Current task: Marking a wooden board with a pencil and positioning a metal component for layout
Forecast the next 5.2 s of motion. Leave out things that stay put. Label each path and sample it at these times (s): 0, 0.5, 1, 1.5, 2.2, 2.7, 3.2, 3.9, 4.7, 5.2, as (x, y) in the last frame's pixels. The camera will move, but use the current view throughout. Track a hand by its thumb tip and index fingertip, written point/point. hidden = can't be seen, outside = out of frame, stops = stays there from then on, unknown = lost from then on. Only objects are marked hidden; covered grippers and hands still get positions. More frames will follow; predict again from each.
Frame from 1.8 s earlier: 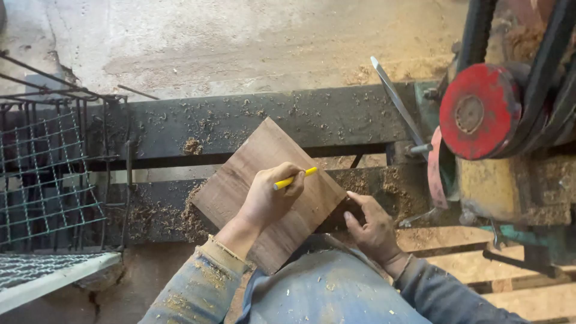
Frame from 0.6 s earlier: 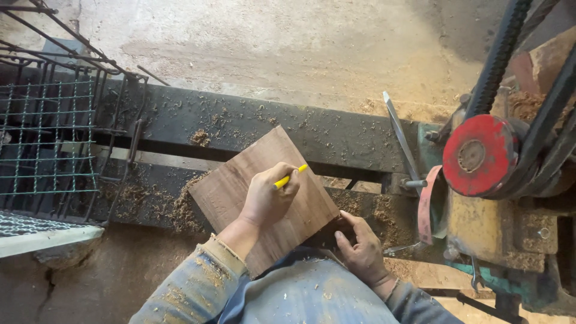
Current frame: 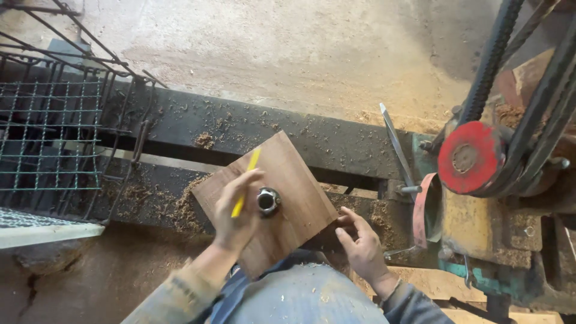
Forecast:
yellow pencil: (246, 183) (207, 204) (241, 165) (292, 215) (291, 216) (291, 217) (291, 217) (293, 213) (291, 204) (290, 198)
square wooden board: (265, 203) (257, 210) (258, 206) stops
left hand: (256, 188)/(259, 174) (220, 216)/(218, 194) (251, 174)/(257, 161) (301, 217)/(300, 221) (297, 221)/(294, 223) (295, 221)/(294, 222) (294, 220)/(294, 222) (297, 215)/(296, 218) (295, 204)/(295, 206) (295, 197)/(290, 204)
right hand: (340, 230)/(342, 209) (327, 245)/(326, 243) (280, 280)/(287, 277) (290, 284)/(294, 281) (296, 289)/(295, 282) (293, 288)/(294, 281) (293, 290)/(293, 281) (295, 286)/(295, 278) (304, 280)/(308, 279) (318, 278)/(315, 272)

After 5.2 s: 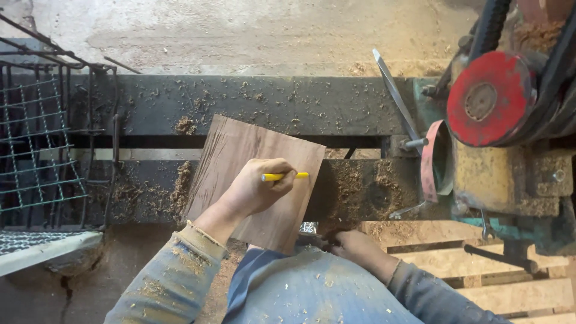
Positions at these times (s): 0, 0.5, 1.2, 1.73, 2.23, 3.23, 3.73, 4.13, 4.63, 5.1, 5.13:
yellow pencil: (285, 176) (283, 172) (279, 167) (276, 161) (272, 157) (261, 151) (256, 150) (207, 227) (193, 216) (207, 152) (212, 148)
square wooden board: (253, 184) (253, 184) (253, 183) (253, 181) (252, 180) (249, 180) (248, 180) (252, 192) (236, 187) (243, 188) (245, 189)
left hand: (291, 174)/(286, 182) (288, 168)/(286, 176) (280, 170)/(272, 180) (277, 161)/(277, 170) (277, 152)/(282, 153) (267, 147)/(273, 147) (258, 147)/(263, 143) (221, 228)/(216, 211) (209, 223)/(200, 203) (220, 164)/(217, 145) (223, 161)/(221, 142)
right hand: (329, 248)/(326, 242) (336, 243)/(339, 242) (345, 241)/(343, 236) (347, 237)/(357, 236) (345, 235)/(357, 233) unknown

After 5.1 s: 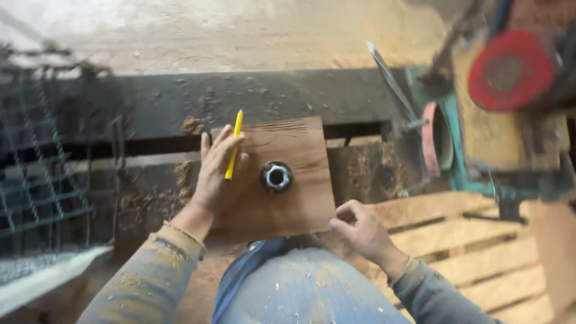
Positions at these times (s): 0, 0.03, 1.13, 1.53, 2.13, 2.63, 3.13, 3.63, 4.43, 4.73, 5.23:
yellow pencil: (234, 145) (240, 141) (327, 179) (325, 181) (327, 181) (328, 182) (327, 179) (326, 176) (322, 171) (321, 168) (321, 162)
square wooden board: (268, 180) (272, 180) (295, 173) (294, 174) (293, 175) (294, 174) (293, 174) (291, 175) (289, 175) stops
left hand: (248, 156)/(244, 138) (251, 153)/(249, 134) (334, 184)/(334, 183) (329, 184)/(332, 183) (331, 184)/(335, 183) (332, 185)/(336, 184) (332, 180)/(336, 180) (333, 177)/(335, 176) (325, 171)/(327, 170) (325, 167)/(328, 166) (326, 160)/(322, 165)
right hand: (329, 221)/(334, 213) (329, 224)/(334, 215) (337, 226)/(338, 206) (336, 228)/(338, 207) (333, 231)/(336, 210) (334, 229)/(336, 208) (333, 230)/(336, 209) (332, 229)/(335, 208) (333, 230)/(335, 209) (333, 230)/(334, 211) (341, 226)/(336, 216)

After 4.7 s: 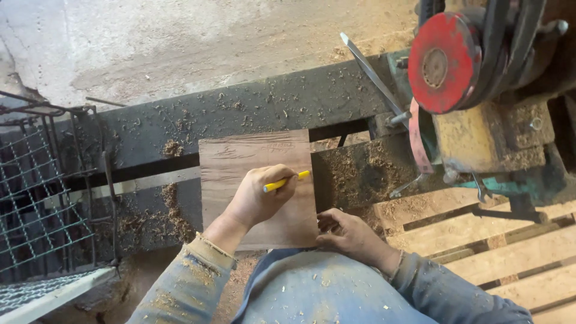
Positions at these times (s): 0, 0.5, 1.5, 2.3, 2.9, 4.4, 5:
yellow pencil: (287, 182) (284, 176) (277, 170) (273, 166) (273, 166) (269, 170) (287, 192)
square wooden board: (258, 191) (258, 191) (253, 194) (254, 193) (259, 194) (263, 198) (267, 209)
left hand: (291, 180)/(293, 179) (290, 173)/(286, 178) (283, 167)/(281, 171) (278, 162)/(280, 162) (277, 161)/(279, 160) (272, 163)/(277, 161) (293, 187)/(296, 184)
right hand: (313, 241)/(316, 220) (322, 237)/(318, 225) (321, 191)/(317, 188) (303, 149)/(299, 126) (306, 151)/(304, 130) (313, 164)/(316, 143) (327, 194)/(331, 174)

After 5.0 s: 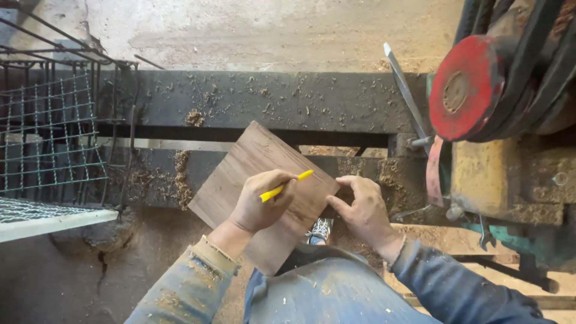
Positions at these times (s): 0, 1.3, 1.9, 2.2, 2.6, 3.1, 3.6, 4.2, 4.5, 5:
yellow pencil: (286, 185) (284, 189) (284, 187) (284, 185) (284, 181) (283, 182) (281, 174) (281, 172) (279, 164) (280, 169)
square wooden board: (265, 197) (257, 182) stops
left hand: (294, 182)/(297, 179) (290, 192)/(289, 192) (289, 189)/(288, 190) (290, 187)/(289, 188) (290, 182)/(289, 183) (291, 181)/(287, 184) (287, 173)/(288, 175) (287, 171)/(286, 174) (284, 163)/(286, 165) (287, 168)/(286, 171)
right hand: (327, 198)/(337, 180) (316, 212)/(330, 196) stops

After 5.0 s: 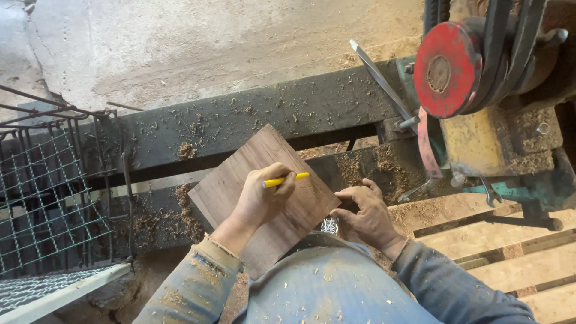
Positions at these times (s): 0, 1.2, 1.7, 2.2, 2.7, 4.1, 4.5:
yellow pencil: (285, 180) (191, 238) (205, 158) (227, 173) (251, 160) (258, 164) (261, 166)
square wooden board: (264, 200) (249, 209) (242, 201) (232, 203) (251, 193) stops
left hand: (291, 177)/(291, 180) (202, 240)/(193, 222) (212, 162)/(213, 149) (229, 169)/(239, 163) (255, 154)/(258, 153) (263, 155)/(268, 155) (267, 161)/(272, 160)
right hand: (329, 212)/(335, 193) (327, 210)/(327, 204) (287, 266)/(290, 261) (293, 243)/(292, 242) (326, 191)/(323, 186) stops

